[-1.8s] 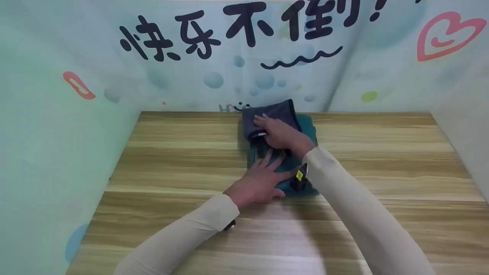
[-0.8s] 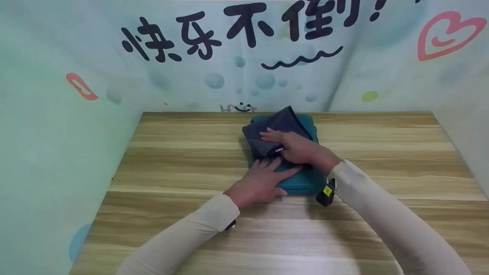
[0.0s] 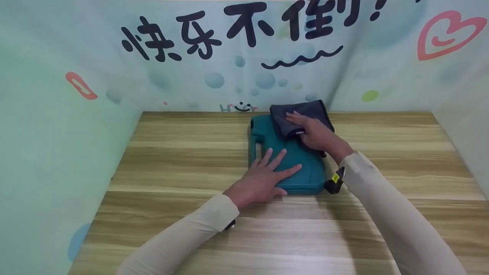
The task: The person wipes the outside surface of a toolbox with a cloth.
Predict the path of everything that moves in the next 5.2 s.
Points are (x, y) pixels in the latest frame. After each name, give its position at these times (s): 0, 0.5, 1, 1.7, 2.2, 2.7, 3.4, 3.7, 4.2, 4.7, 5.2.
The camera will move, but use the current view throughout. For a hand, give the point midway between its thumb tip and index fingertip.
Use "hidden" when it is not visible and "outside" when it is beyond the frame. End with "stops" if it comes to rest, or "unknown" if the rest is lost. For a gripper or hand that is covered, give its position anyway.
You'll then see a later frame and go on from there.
dark blue-gray folded cloth: (302, 122) (302, 122) (303, 124) (306, 145) (302, 157) (292, 153) (281, 132) (280, 131) (282, 143) (288, 159) (304, 164)
right hand: (292, 119) (292, 117) (293, 121) (299, 149) (296, 163) (282, 157) (270, 131) (269, 131) (272, 147) (282, 164) (303, 169)

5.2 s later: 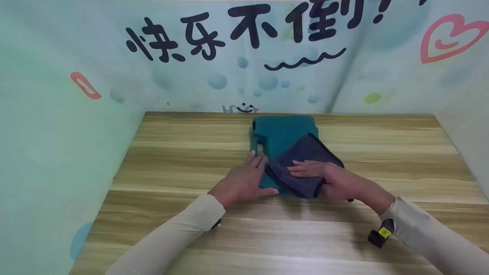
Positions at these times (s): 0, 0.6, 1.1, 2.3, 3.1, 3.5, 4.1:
dark blue-gray folded cloth: (306, 166) (311, 166) (317, 165) (288, 167) (279, 160) stops
left hand: (271, 168) (271, 168) (271, 167) (270, 161) (259, 174) (283, 191) (296, 188)
right hand: (305, 171) (313, 171) (317, 171) (277, 174) (272, 163) stops

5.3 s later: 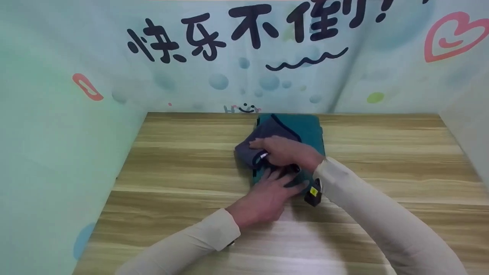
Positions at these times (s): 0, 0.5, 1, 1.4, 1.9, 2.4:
dark blue-gray folded cloth: (267, 141) (268, 136) (267, 145) (269, 152) (291, 154) (337, 137)
right hand: (257, 145) (258, 138) (258, 150) (261, 157) (295, 153) (337, 134)

